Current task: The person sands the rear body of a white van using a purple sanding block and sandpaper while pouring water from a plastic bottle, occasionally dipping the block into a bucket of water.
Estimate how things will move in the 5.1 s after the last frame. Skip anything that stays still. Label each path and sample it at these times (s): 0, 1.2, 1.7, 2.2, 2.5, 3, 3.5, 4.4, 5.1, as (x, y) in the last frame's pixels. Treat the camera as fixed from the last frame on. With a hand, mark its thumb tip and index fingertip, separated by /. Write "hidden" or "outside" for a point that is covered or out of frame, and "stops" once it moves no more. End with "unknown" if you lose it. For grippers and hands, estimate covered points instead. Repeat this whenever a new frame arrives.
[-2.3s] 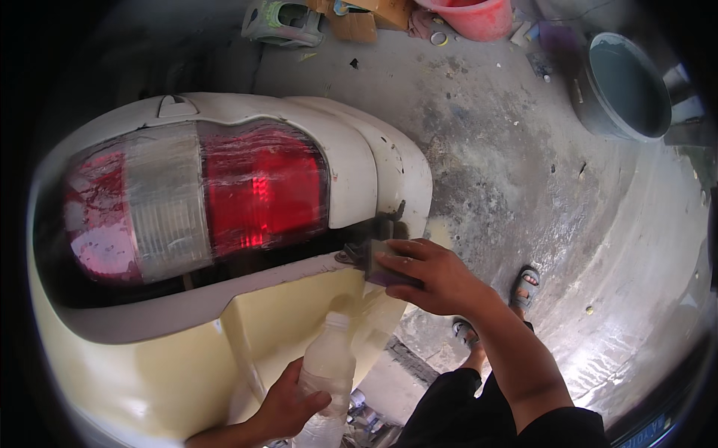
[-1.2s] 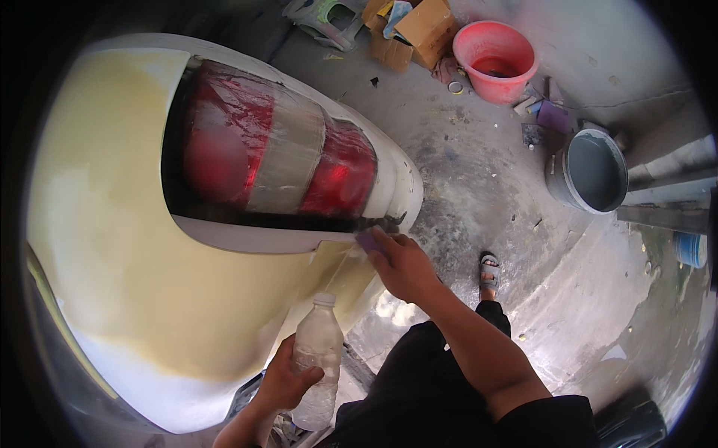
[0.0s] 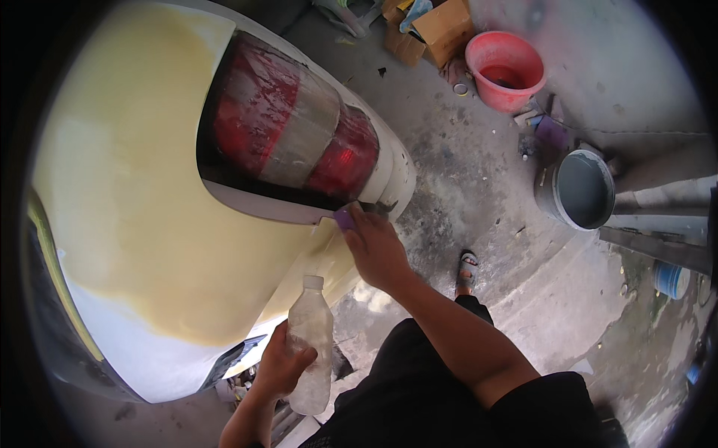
sanding block with purple sandpaper: (347, 218) (332, 261) (344, 255) (331, 257) (301, 265) (320, 247) (290, 238) (411, 260) (387, 343)
clear plastic bottle: (309, 347) (283, 352) (269, 356) (269, 362) (272, 366) (275, 372) (273, 384) (294, 397) (319, 411)
white bottle cap: (313, 282) (291, 295) (277, 305) (275, 306) (277, 307) (269, 306) (259, 309) (277, 332) (306, 394)
left hand: (313, 350)/(299, 322) (285, 362)/(274, 325) (272, 370)/(262, 331) (273, 376)/(260, 335) (276, 380)/(260, 335) (281, 385)/(265, 341) (271, 392)/(259, 350) (298, 411)/(281, 368) (342, 427)/(314, 400)
right hand: (354, 233)/(356, 211) (333, 281)/(343, 236) (340, 277)/(356, 236) (323, 274)/(338, 217) (295, 290)/(305, 217) (313, 257)/(309, 204) (289, 251)/(271, 192) (405, 249)/(399, 236) (390, 323)/(367, 329)

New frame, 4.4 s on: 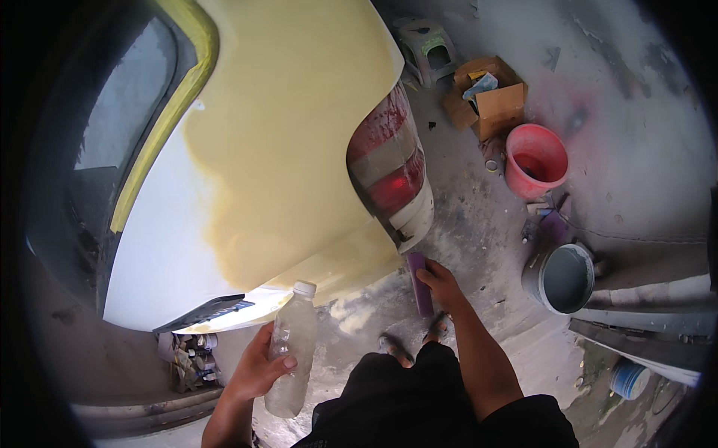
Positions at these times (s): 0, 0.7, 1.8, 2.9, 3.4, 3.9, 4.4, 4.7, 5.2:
sanding block with purple sandpaper: (420, 282) (382, 338) (425, 386) (421, 421) (491, 414) (542, 412) (591, 393) (555, 407) (521, 401)
clear plastic bottle: (292, 352) (288, 384) (342, 423) (351, 408) (443, 399) (523, 377) (576, 319) (559, 284) (534, 280)
white bottle cap: (304, 289) (285, 363) (339, 405) (347, 391) hidden hidden hidden hidden hidden
left hand: (296, 361)/(286, 324) (305, 406)/(287, 373) (364, 436)/(324, 411) (374, 421)/(346, 401) (449, 402)/(457, 385) (518, 389)/(532, 368) (569, 330)/(580, 308) (558, 297)/(558, 277) (535, 292)/(533, 280)
right hand: (419, 270)/(416, 261) (396, 318)/(369, 321) (420, 386)/(414, 359) (421, 417)/(414, 402) (495, 405)/(485, 400) (536, 428)/(553, 398) (583, 406)/(602, 387) (545, 408)/(563, 407) (513, 401)/(528, 403)

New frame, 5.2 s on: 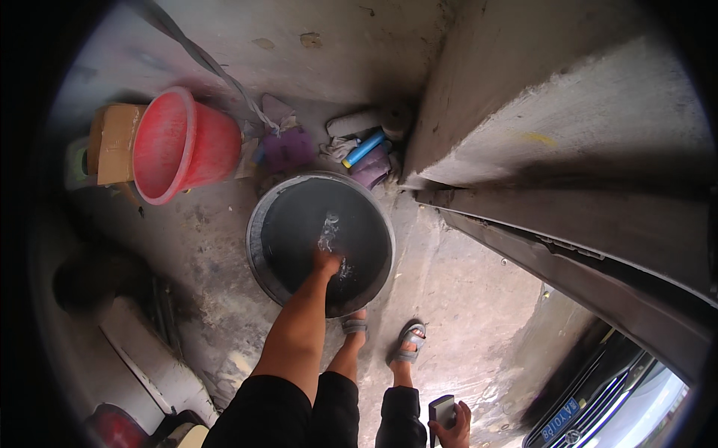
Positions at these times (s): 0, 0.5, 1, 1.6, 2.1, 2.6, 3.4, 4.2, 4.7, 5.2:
sanding block with purple sandpaper: (443, 413) (436, 410) (432, 408) (429, 410) (436, 433) outside outside outside outside outside
clear plastic bottle: (329, 237) hidden hidden hidden (331, 305) outside outside hidden hidden hidden
left hand: (344, 250)/(331, 236) (342, 240)/(331, 231) (337, 246)/(328, 243) (342, 246)/(327, 227) (352, 320)/(314, 287) outside outside outside outside outside
right hand: (428, 425)/(457, 405) (420, 423)/(450, 403) (417, 422)/(445, 400) (415, 422)/(440, 404) outside/(457, 416) outside outside outside outside outside

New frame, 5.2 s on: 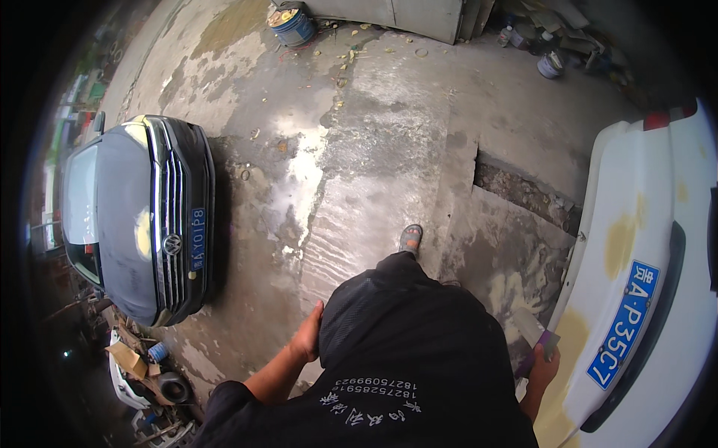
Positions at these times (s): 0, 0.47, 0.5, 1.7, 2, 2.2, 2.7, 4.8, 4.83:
sanding block with purple sandpaper: (542, 348) (548, 328) (549, 325) (627, 164) (647, 187) (640, 222) (650, 191) (701, 151) (701, 160)
clear plastic bottle: hidden hidden hidden (621, 177) (648, 167) (667, 153) (694, 167) hidden hidden
white bottle cap: hidden hidden hidden hidden hidden (660, 189) (683, 188) hidden hidden
left hand: (319, 302)/(345, 312) (333, 280)/(355, 289) (336, 276)/(358, 286) (624, 158)/(624, 193) (653, 164)/(647, 184) (668, 152)/(665, 158) (685, 171)/(696, 185) unknown
right hand: (538, 346)/(552, 343) (542, 326)/(557, 325) (542, 324)/(558, 323) (616, 160)/(638, 174) (637, 181)/(655, 202) (646, 220)/(645, 238) (658, 217)/(652, 207) unknown

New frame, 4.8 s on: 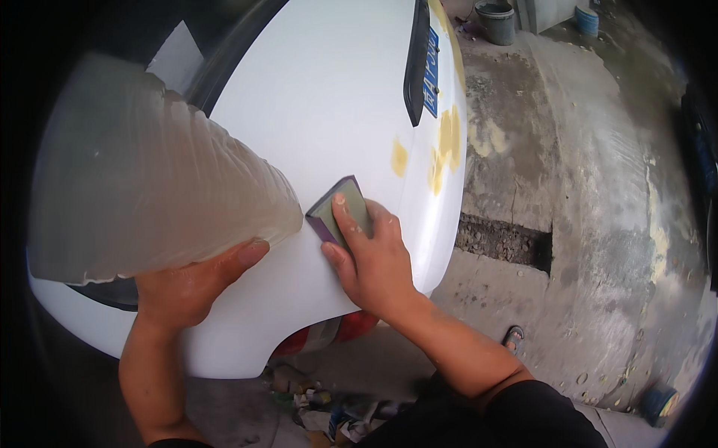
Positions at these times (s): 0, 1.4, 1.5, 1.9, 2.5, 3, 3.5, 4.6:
sanding block with purple sandpaper: (339, 213) (327, 208) (359, 191) (335, 240) (344, 204) (355, 256) (342, 183) (347, 259)
clear plastic bottle: (163, 187) (149, 200) (182, 185) (153, 186) (169, 183) (182, 181) (155, 186) (178, 186)
left hand: (254, 246)/(226, 179) (252, 245)/(226, 192) (269, 239)/(243, 189) (249, 242)/(220, 166) unknown
right hand: (327, 252)/(334, 203) (329, 251)/(338, 200) (343, 236)/(355, 187) (335, 256)/(344, 209) (335, 255)/(328, 210) (345, 278)/(337, 238) (335, 231)/(343, 182) (336, 282)/(329, 241)

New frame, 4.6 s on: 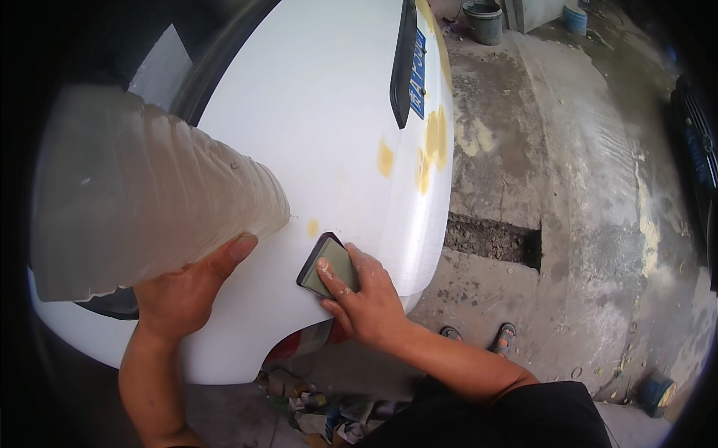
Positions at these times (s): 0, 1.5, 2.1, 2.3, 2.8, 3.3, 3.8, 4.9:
sanding block with purple sandpaper: (326, 267) (283, 351) (279, 286) (303, 309) (305, 320) (378, 261) (372, 211) (368, 203)
clear plastic bottle: (155, 199) (140, 200) (138, 204) (147, 203) (153, 205) (137, 215) (149, 262) (204, 137)
white bottle cap: hidden hidden hidden hidden hidden hidden (277, 199) (316, 131)
left hand: (236, 246)/(210, 192) (221, 245)/(195, 204) (213, 252)/(187, 204) (216, 237)/(185, 188) (225, 236)/(191, 170) (221, 241)/(182, 164) (228, 262)/(194, 177) (273, 173)/(235, 91)
right hand: (316, 290)/(307, 248) (292, 368)/(278, 299) (283, 333)/(280, 255) (307, 337)/(302, 267) (309, 345)/(297, 273) (367, 269)/(390, 220) (369, 201)/(386, 174) (357, 200)/(373, 169)

